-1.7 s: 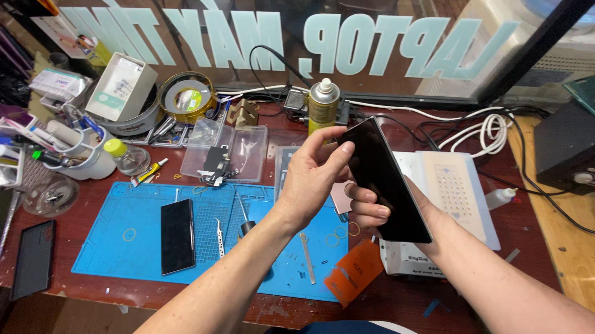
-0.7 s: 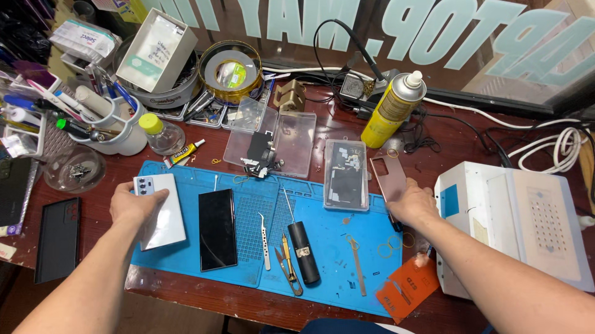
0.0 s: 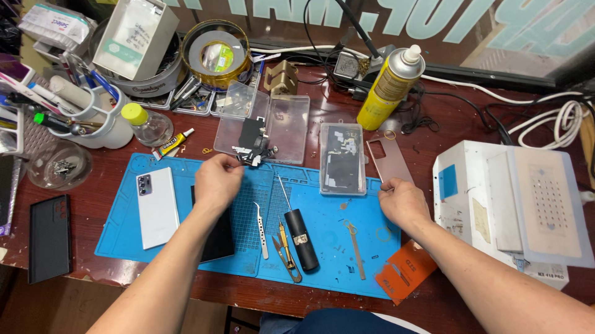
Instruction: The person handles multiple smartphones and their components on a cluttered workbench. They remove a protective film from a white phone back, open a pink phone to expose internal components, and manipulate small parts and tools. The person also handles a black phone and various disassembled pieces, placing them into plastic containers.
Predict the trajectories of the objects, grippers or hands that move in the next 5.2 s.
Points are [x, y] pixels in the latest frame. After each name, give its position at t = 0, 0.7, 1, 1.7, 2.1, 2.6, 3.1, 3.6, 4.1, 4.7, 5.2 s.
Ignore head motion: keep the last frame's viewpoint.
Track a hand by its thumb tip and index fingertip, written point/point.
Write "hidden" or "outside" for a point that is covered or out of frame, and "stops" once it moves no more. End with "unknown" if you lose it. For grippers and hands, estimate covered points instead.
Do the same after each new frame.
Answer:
backless pink phone with black screen: [218, 232] [218, 232] [218, 232] [218, 232] [218, 232] [218, 232] [218, 213] [238, 201] [547, 194] outside outside
clear lidded plastic case with phone parts: [342, 159] [342, 159] [355, 161] [349, 166] stops
left hand: [239, 167]/[234, 165] [338, 209]/[329, 202] [384, 201]/[347, 166] [367, 183]/[342, 164] [350, 180]/[336, 162] [371, 185]/[355, 178] [241, 216]/[201, 214] [227, 195]/[229, 191] [538, 183]/[547, 176] outside outside
right hand: [381, 192]/[383, 188] [415, 247]/[408, 230] [418, 249]/[409, 228] [439, 216]/[425, 208] [443, 209]/[431, 200] [425, 215]/[414, 210] [401, 200]/[391, 194] [398, 202]/[384, 189] outside/[581, 190] outside outside

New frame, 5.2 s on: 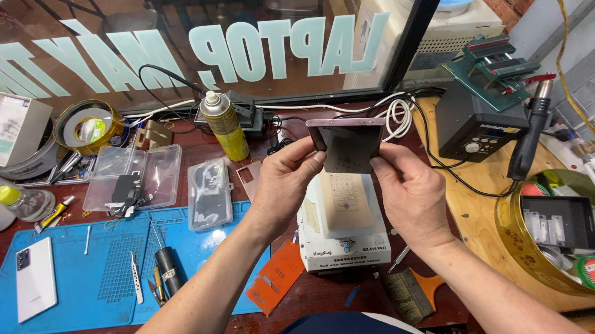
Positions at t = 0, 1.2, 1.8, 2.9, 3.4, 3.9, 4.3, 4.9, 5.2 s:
backless pink phone with black screen: [346, 145] [330, 148] [333, 150] [349, 177] [350, 181] [348, 180] [343, 179] [333, 180] [331, 180]
left hand: [325, 156]/[332, 139] [292, 124]/[336, 129] [302, 127]/[337, 129] [277, 202]/[277, 198] [236, 220]/[235, 220] [188, 221]/[188, 220] [155, 238]/[155, 240] [274, 190]/[274, 191] [266, 188]/[266, 188]
right hand: [376, 161]/[374, 149] [364, 159]/[365, 144] [363, 165]/[351, 167] [368, 183]/[362, 188] [368, 191]/[371, 189] [366, 189]/[369, 186] [352, 185]/[371, 181] [325, 207]/[352, 167] [330, 206]/[352, 170]

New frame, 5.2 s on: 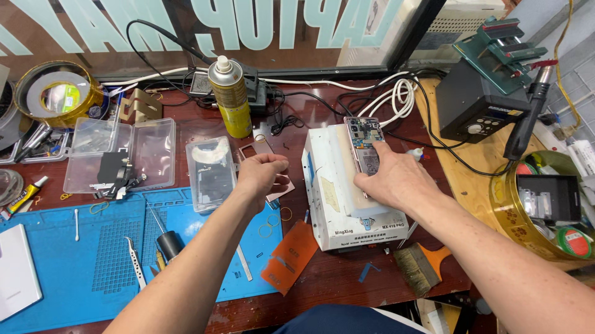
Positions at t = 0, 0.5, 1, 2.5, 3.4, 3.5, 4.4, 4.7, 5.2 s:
backless pink phone with black screen: [367, 152] [379, 146] [423, 114] [381, 136] [383, 128] [382, 133] [383, 151] [381, 152] [389, 145]
left hand: [286, 163]/[286, 163] [251, 178]/[252, 177] [318, 145]/[319, 148] [414, 145]/[376, 111] [398, 167]/[371, 94] [399, 169]/[371, 96] [383, 185]/[371, 122] [385, 184]/[368, 123] [398, 181]/[379, 117]
right hand: [363, 179]/[381, 144] [377, 172]/[395, 139] [421, 144]/[435, 118] [404, 210]/[403, 203] [439, 91]/[430, 82] [431, 98]/[423, 91] [412, 125]/[410, 121] [408, 124]/[406, 119] [429, 113]/[424, 112]

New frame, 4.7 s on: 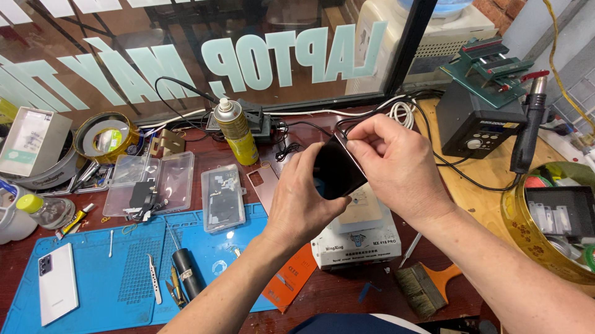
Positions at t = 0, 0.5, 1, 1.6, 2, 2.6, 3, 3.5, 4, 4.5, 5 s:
backless pink phone with black screen: [338, 169] [350, 162] [352, 162] [352, 168] [353, 169] [355, 170] [352, 167] [352, 169] [351, 170] [356, 170] [356, 172]
left hand: [346, 198]/[324, 144] [355, 194]/[334, 139] [349, 196]/[334, 128] [350, 202]/[331, 136] [349, 202]/[332, 136] [354, 202]/[335, 137] [351, 201]/[332, 136] [346, 202]/[332, 140] [343, 201]/[331, 140] [346, 200]/[338, 142] [335, 200]/[338, 143]
right hand: [350, 143]/[350, 139] [361, 132]/[359, 132] [360, 135]/[360, 135] [363, 142]/[365, 140] [360, 145]/[362, 144] [374, 138]/[376, 137] [370, 140]/[370, 141] [361, 146]/[364, 146] [364, 144]/[364, 143] [370, 144]/[370, 145] [372, 150]/[370, 148]

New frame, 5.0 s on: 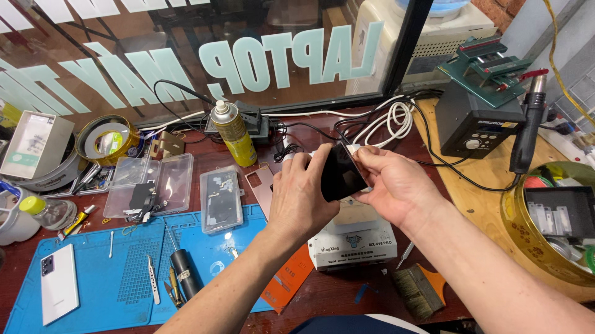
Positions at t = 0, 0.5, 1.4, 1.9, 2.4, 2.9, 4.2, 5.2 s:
backless pink phone with black screen: [343, 173] [315, 170] [361, 176] [335, 186] stops
SIM card tray: [353, 148] [381, 302] [381, 302] [381, 302] [381, 302] [381, 302] hidden [275, 170]
small thin pry blade: hidden hidden [408, 185] [423, 192] [415, 193] [381, 179] hidden [287, 166]
left hand: [327, 201]/[329, 144] [316, 198]/[301, 143] [361, 199]/[341, 176] [422, 185]/[420, 191] [417, 198]/[423, 188] [381, 185]/[384, 173] [341, 288]/[332, 283] [262, 172]/[260, 167]
right hand: [364, 151]/[362, 149] [391, 119]/[388, 121] [421, 172]/[415, 172] [435, 190]/[433, 188] [431, 198]/[427, 196] [392, 185]/[389, 183] [345, 207]/[343, 206] [293, 155]/[290, 155]

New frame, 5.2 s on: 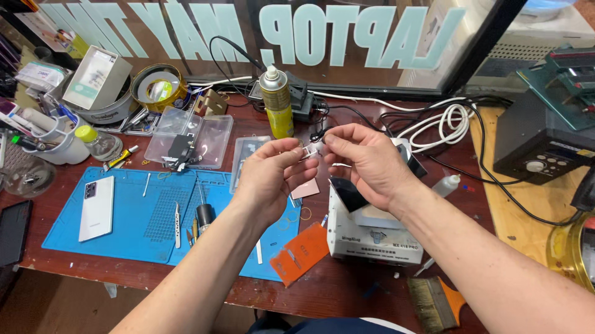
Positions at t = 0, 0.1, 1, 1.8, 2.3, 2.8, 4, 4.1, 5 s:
SIM card tray: [311, 149] [295, 141] [195, 138] [196, 132] [196, 132] [196, 132] [196, 132] [196, 132] hidden
small thin pry blade: [324, 148] [308, 146] [209, 134] hidden hidden hidden hidden hidden hidden
flat black charging coil sheet: [180, 148] [180, 148] [180, 148] [180, 148] [172, 142] [180, 117] [196, 135] stops
black camera cover bracket: hidden hidden hidden hidden hidden [168, 150] [170, 152] [172, 154] [204, 132]
left hand: [297, 149]/[295, 143] [283, 143]/[286, 136] [188, 136]/[189, 132] [170, 161]/[165, 152] [163, 160]/[166, 154] [160, 126]/[165, 119] [169, 165]/[170, 150] [169, 164]/[170, 157] [210, 140]/[201, 140]
right hand: [334, 138]/[330, 137] [311, 129]/[308, 129] [213, 130]/[215, 133] [223, 142]/[225, 144] [230, 143]/[231, 147] [238, 141]/[238, 144] stops

